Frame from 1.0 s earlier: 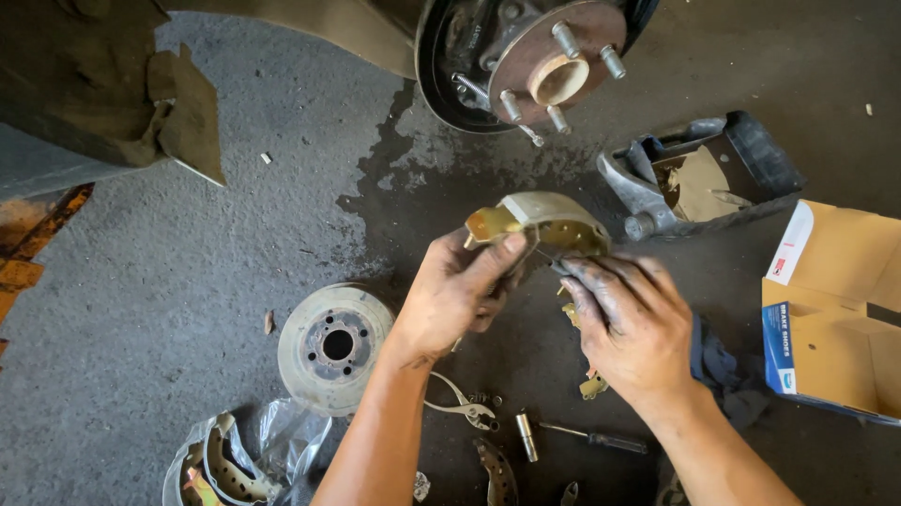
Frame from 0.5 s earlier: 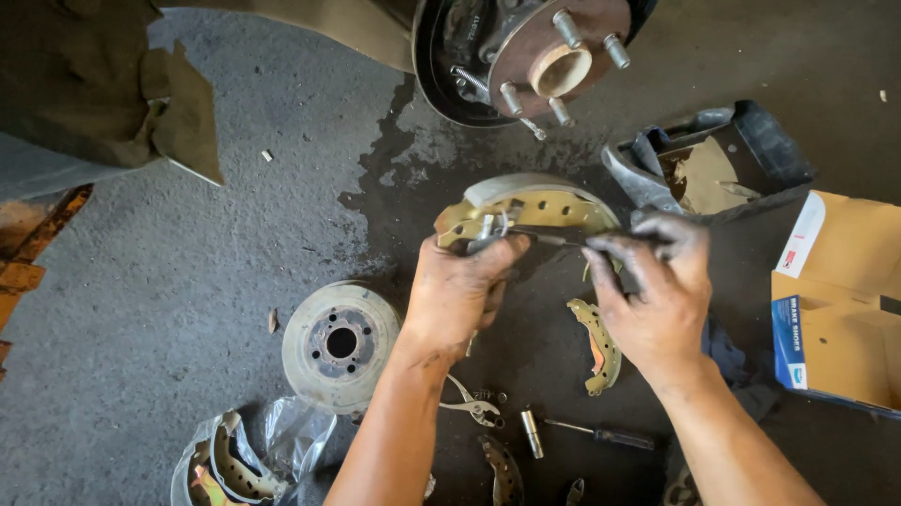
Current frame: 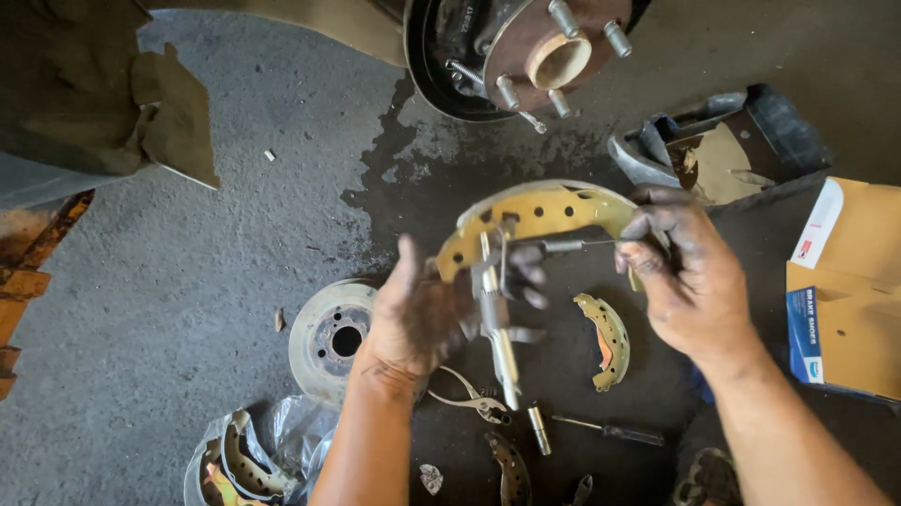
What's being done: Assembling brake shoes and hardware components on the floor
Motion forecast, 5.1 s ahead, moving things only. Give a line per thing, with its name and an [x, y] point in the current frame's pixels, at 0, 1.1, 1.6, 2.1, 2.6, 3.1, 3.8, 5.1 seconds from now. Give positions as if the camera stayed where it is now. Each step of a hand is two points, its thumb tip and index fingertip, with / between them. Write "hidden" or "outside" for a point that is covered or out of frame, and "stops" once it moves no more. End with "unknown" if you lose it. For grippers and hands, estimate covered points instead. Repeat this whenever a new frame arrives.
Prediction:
brake shoe with adjuster and spring: [528, 218] [522, 315] [482, 322] [470, 326] [471, 316] [466, 315] [461, 311] [454, 311]
black-handled screwdriver: [610, 430] [610, 430] [596, 430] [559, 351] [531, 353] [520, 356] [502, 348] [499, 345]
left hand: [414, 242]/[519, 236] [524, 352]/[519, 323] [492, 355]/[482, 335] [482, 360]/[472, 341] [488, 350]/[475, 336] [484, 343]/[470, 332] [483, 340]/[467, 331] [477, 338]/[457, 307]
right hand: [627, 249]/[629, 229] [629, 272]/[620, 236] [620, 445]/[610, 421] [576, 377]/[582, 348] [541, 384]/[550, 359] [535, 389]/[544, 385] [505, 375]/[516, 394] [504, 378]/[512, 397]

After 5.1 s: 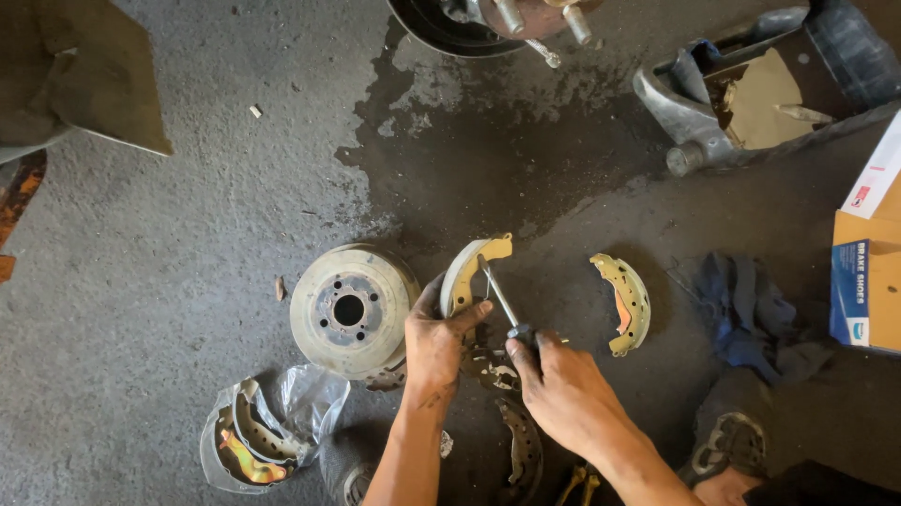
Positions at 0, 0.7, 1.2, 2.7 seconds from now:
right hand: [517, 353]/[526, 371] [530, 354]/[546, 350] [528, 373]/[542, 351] [535, 352]/[548, 339]

